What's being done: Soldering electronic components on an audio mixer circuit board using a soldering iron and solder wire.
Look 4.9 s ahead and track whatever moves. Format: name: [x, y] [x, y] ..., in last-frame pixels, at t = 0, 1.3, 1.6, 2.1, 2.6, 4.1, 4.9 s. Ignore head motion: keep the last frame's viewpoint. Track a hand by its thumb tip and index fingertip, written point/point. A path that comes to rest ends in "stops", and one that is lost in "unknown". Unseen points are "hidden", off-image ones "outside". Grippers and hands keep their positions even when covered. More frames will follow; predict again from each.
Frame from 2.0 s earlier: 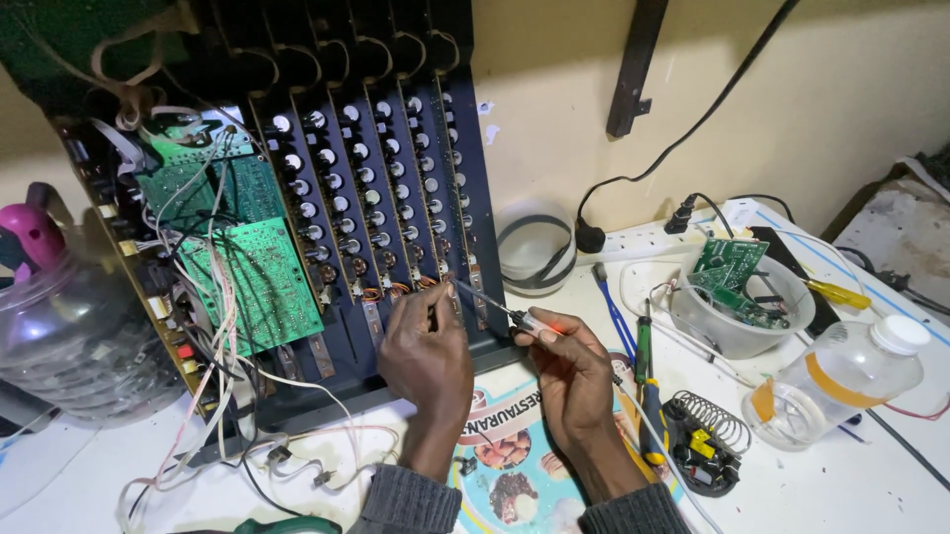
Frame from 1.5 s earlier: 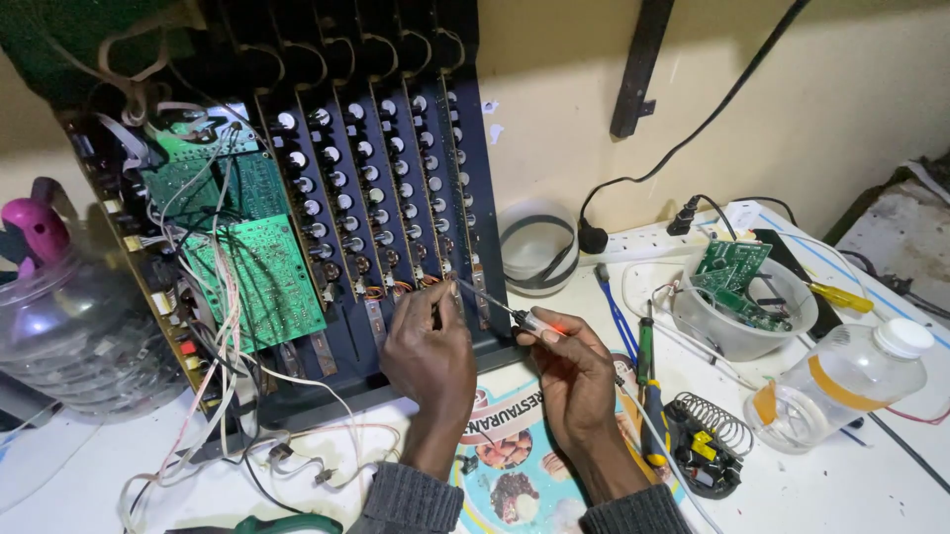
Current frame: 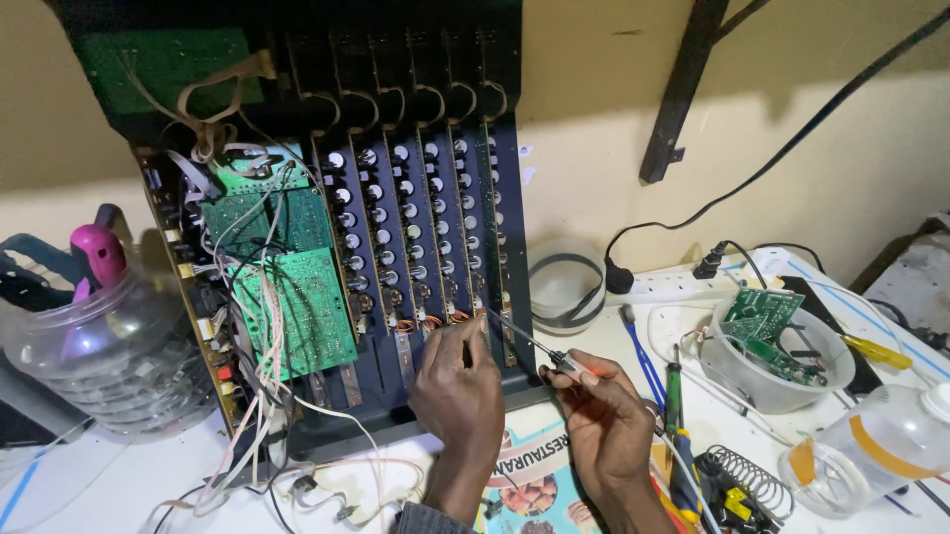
soldering iron with clear red-lit handle: [576, 369] [582, 372] [582, 374] [590, 378] [587, 374] [542, 335] [544, 336]
short orange and yellow jumper wires: [463, 316] [472, 334] [464, 330] [462, 322] [467, 332] [482, 335] [477, 330]
left hand: [473, 330]/[475, 316] [485, 359]/[490, 331] [468, 355]/[472, 338] [487, 362]/[498, 346] [478, 344]/[474, 334] [490, 343]/[489, 349] [479, 339]/[484, 337]
right hand: [585, 381]/[577, 360] [588, 383]/[583, 365] [589, 382]/[583, 365] [602, 385]/[592, 374] [604, 376]/[588, 358] [515, 336]/[516, 304] [497, 337]/[520, 308]

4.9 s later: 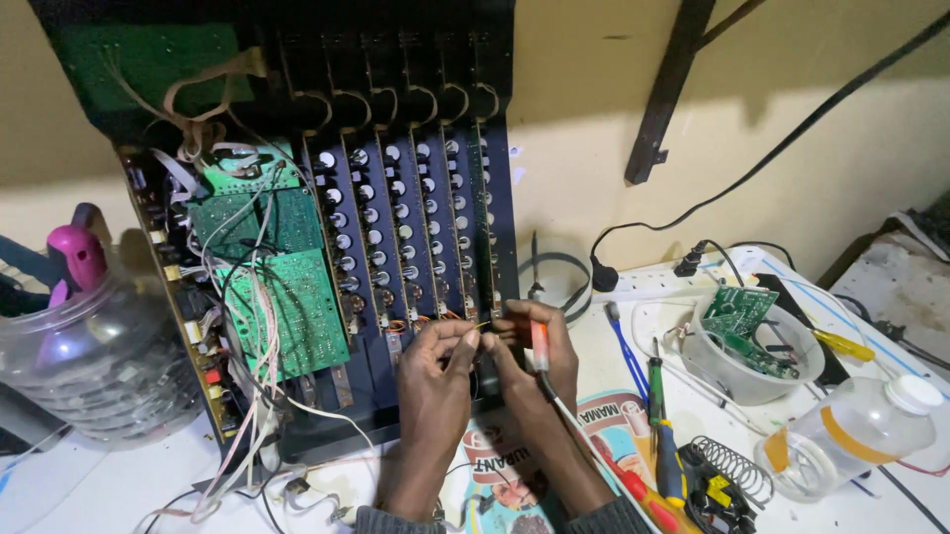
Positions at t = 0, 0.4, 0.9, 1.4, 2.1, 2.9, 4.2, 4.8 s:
soldering iron with clear red-lit handle: [539, 329] [533, 334] [521, 328] [522, 313] [525, 319] [522, 332] [568, 366] [566, 364]
right hand: [493, 331]/[515, 303] [498, 334]/[510, 307] [485, 330]/[499, 307] [473, 313]/[503, 297] [481, 320]/[505, 294] [489, 328]/[499, 310] [569, 373]/[563, 353] [565, 370]/[557, 350]

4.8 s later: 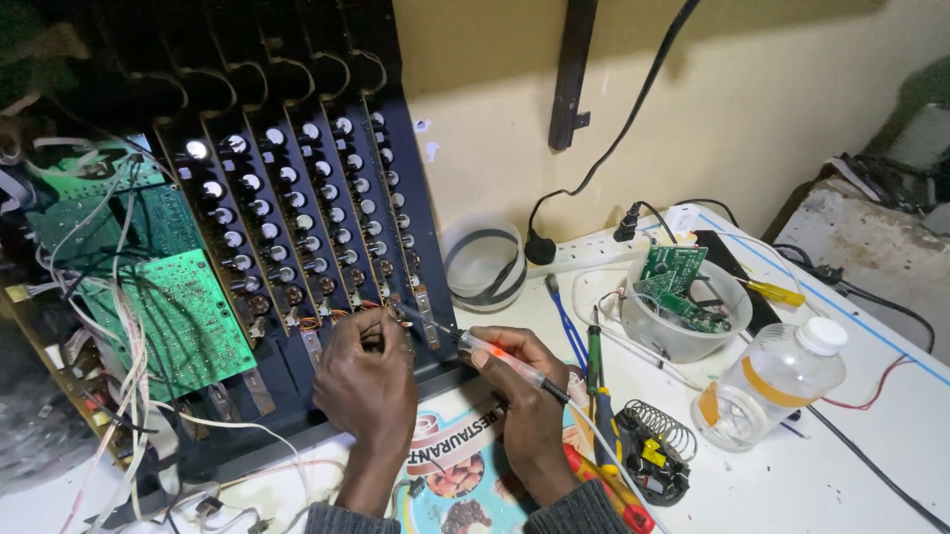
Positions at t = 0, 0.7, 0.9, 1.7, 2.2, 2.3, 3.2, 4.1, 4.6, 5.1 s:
soldering iron with clear red-lit handle: [481, 346] [480, 346] [480, 345] [485, 348] [482, 349] [479, 348] [475, 344] [502, 347] stops
right hand: [478, 352]/[474, 332] [483, 344]/[477, 339] [481, 344]/[475, 339] [490, 346]/[484, 340] [487, 345]/[481, 338] [484, 346]/[478, 338] [477, 344]/[469, 339] [510, 344]/[503, 350] [515, 339]/[503, 349] [518, 342]/[508, 346]

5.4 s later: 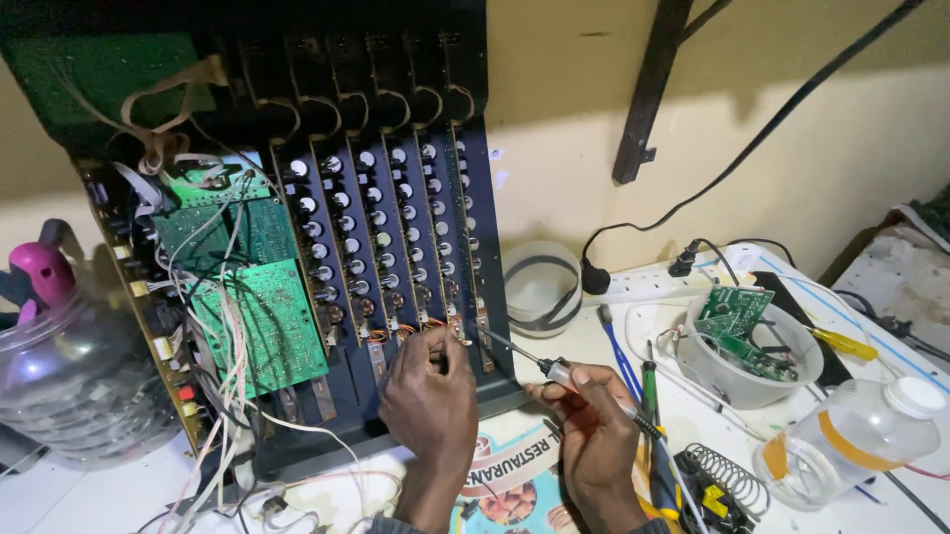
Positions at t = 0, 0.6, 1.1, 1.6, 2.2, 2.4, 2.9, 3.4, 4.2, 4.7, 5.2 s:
soldering iron with clear red-lit handle: [567, 375] [569, 376] [584, 389] [384, 381] [377, 377] [379, 374] [391, 378] [391, 369] [394, 370] [398, 373] [402, 374]
short orange and yellow jumper wires: [441, 326] [443, 336] [425, 346] [425, 346] [460, 330] [463, 330] [477, 330] [463, 327] [460, 322] [467, 327] [456, 329]
left hand: [444, 339]/[445, 333] [435, 360]/[435, 345] [622, 429]/[571, 417] [407, 391]/[421, 375] [399, 390]/[412, 374] [401, 386]/[411, 371] [415, 389]/[417, 370] [415, 381]/[418, 362] [420, 384]/[422, 362] stops
right hand: [579, 372]/[571, 378] [582, 372]/[573, 377] [601, 409]/[618, 386] [464, 366]/[467, 352] [475, 325]/[484, 327] [480, 317]/[494, 327] [481, 329]/[505, 333] [477, 332]/[485, 315] [464, 330]/[477, 318] [485, 331]/[488, 321] [480, 335]/[468, 323]

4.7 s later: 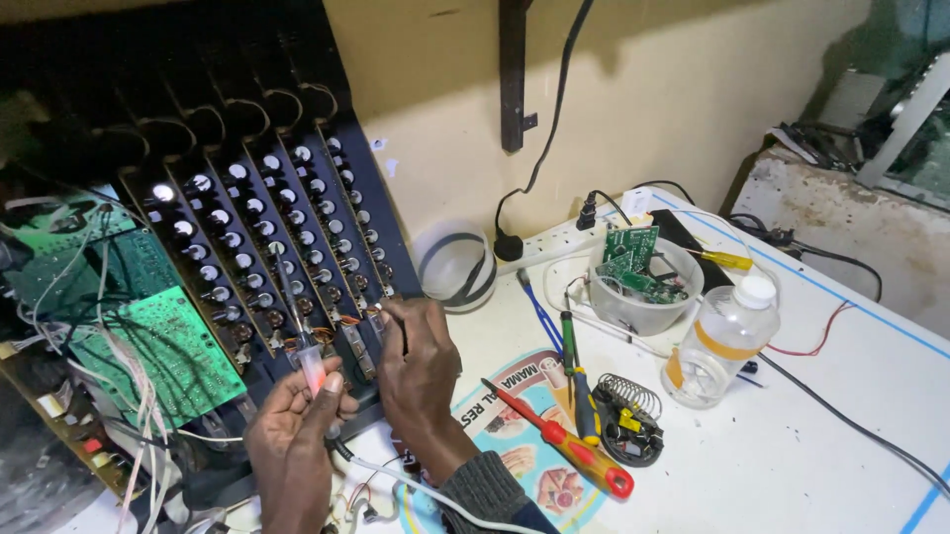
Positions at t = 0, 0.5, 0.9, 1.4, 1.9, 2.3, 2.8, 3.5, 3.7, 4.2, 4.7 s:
right hand: [390, 314]/[392, 304] [387, 319]/[374, 311] [389, 321]/[385, 312] [393, 319]/[389, 312] [378, 328]/[372, 314] [379, 324]/[376, 309] [379, 326]/[381, 317] [391, 330]/[375, 311] [383, 326]/[373, 312] [388, 325]/[374, 305] [390, 321]/[371, 303]

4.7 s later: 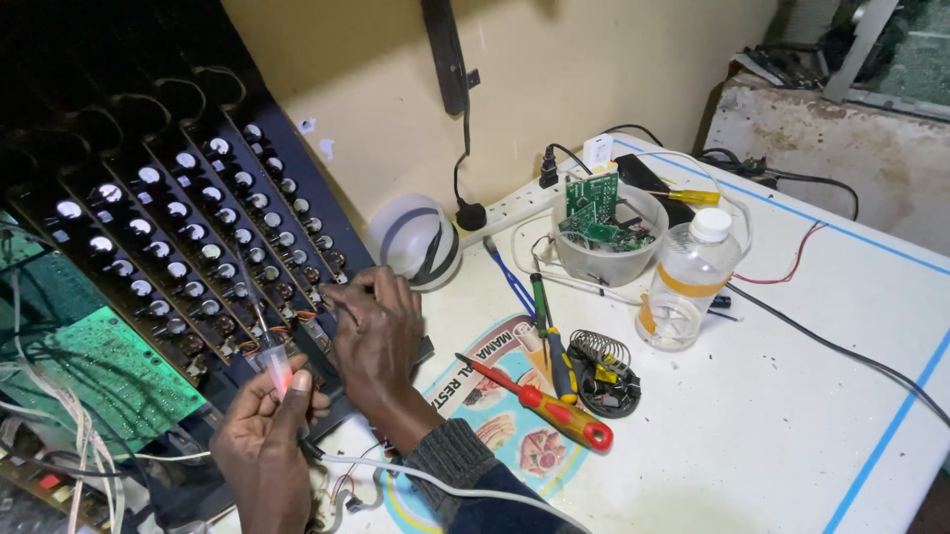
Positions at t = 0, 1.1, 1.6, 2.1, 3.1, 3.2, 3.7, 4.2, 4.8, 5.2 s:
right hand: [352, 305]/[329, 289] [346, 306]/[333, 295] [347, 306]/[326, 291] [346, 306]/[339, 293] [347, 324]/[336, 293] [341, 332]/[333, 294] [349, 311]/[338, 295] [361, 310]/[338, 288] [360, 308]/[336, 282] [342, 299]/[344, 293]

